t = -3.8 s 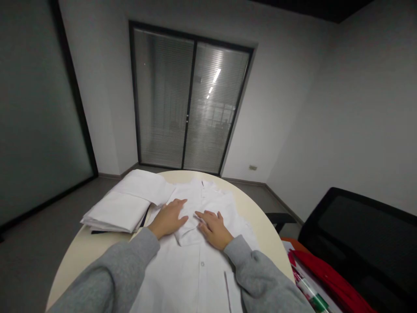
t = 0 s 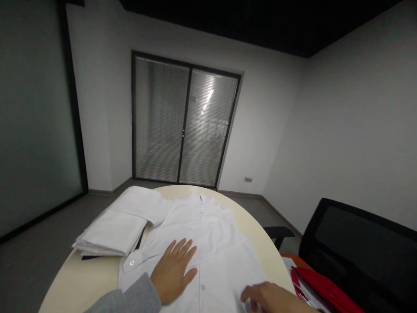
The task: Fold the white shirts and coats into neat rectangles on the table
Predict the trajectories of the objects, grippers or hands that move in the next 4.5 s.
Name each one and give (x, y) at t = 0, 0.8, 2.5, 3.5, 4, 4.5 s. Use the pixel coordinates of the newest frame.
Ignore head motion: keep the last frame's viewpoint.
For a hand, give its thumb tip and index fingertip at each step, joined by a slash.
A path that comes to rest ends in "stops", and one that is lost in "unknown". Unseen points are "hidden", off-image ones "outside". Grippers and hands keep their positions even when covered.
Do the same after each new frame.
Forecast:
left hand: (195, 269)/(197, 249) (189, 260)/(193, 239) (142, 174)/(133, 170) (179, 218)/(173, 210) (168, 197)/(166, 192) (187, 222)/(182, 212)

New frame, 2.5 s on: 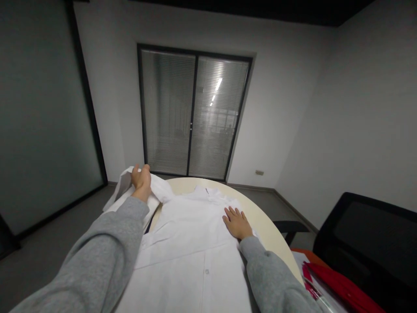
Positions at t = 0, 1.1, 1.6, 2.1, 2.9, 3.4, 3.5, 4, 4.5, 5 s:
left hand: (149, 166)/(140, 162) (185, 208)/(180, 201) (174, 189)/(172, 184) (193, 213)/(189, 203) (195, 207)/(191, 199) (201, 220)/(203, 209) (205, 240)/(208, 224) (182, 247)/(182, 228) (176, 240)/(174, 224) (163, 260)/(165, 237)
right hand: (224, 217)/(226, 209) (235, 216)/(236, 207) (242, 221)/(235, 213) (241, 229)/(234, 217) (213, 244)/(209, 228) (226, 247)/(220, 230) (226, 245)/(222, 230) (230, 245)/(224, 231) (235, 239)/(230, 226) (233, 242)/(231, 227)

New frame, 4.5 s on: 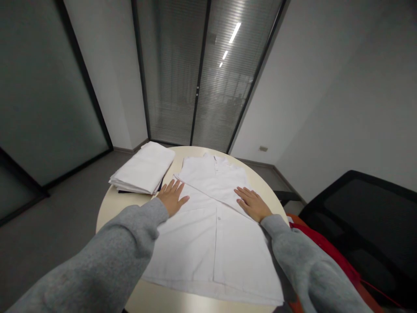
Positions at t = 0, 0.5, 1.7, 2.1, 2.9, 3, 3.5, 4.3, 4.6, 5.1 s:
white button-up shirt: (214, 213) (214, 213) (214, 213) (214, 213) (212, 223) (211, 224) (213, 221) (216, 216) (217, 215) (213, 216)
left hand: (187, 198)/(184, 186) (177, 211)/(177, 195) (160, 222)/(159, 224) (165, 236)/(165, 233) (206, 182)/(205, 176) (205, 181)/(204, 175) (197, 194)/(197, 180) (191, 258)/(203, 234) (189, 205)/(191, 199) (187, 164)/(184, 160)
right hand: (238, 201)/(235, 191) (237, 203)/(236, 192) (236, 252)/(231, 233) (237, 252)/(231, 234) (239, 173)/(237, 170) (239, 173)/(237, 171) (244, 169)/(242, 169) (254, 216)/(249, 216) (253, 214)/(248, 214) (253, 223)/(245, 214)

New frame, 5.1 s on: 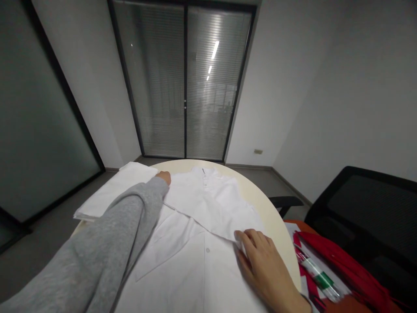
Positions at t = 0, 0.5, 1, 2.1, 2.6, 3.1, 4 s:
left hand: (172, 181)/(169, 177) (167, 198)/(170, 179) (174, 186)/(172, 181) (198, 197)/(199, 186) (207, 222)/(210, 208) (207, 225)/(211, 210) (186, 294)/(198, 254)
right hand: (246, 248)/(236, 237) (254, 252)/(239, 243) (244, 264)/(240, 265) (233, 278)/(240, 281) (249, 246)/(244, 228) (245, 254)/(240, 230) (240, 297)/(231, 257)

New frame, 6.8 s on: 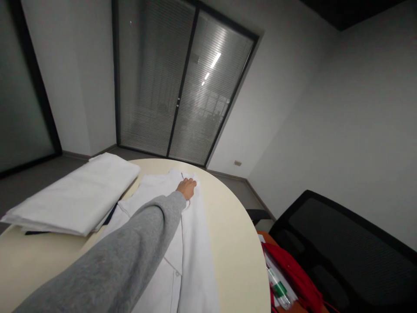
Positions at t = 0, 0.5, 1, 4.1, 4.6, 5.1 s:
white button-up shirt: (176, 259) (170, 271) (168, 266) hidden (189, 248) (182, 240)

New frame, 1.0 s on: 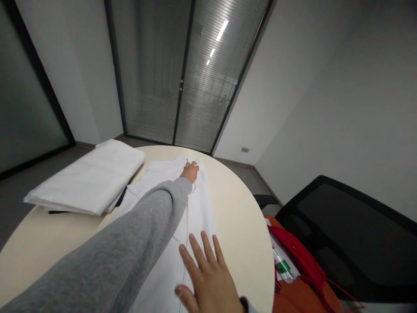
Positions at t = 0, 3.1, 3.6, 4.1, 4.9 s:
white button-up shirt: (178, 243) hidden (197, 229) (189, 222) (189, 222)

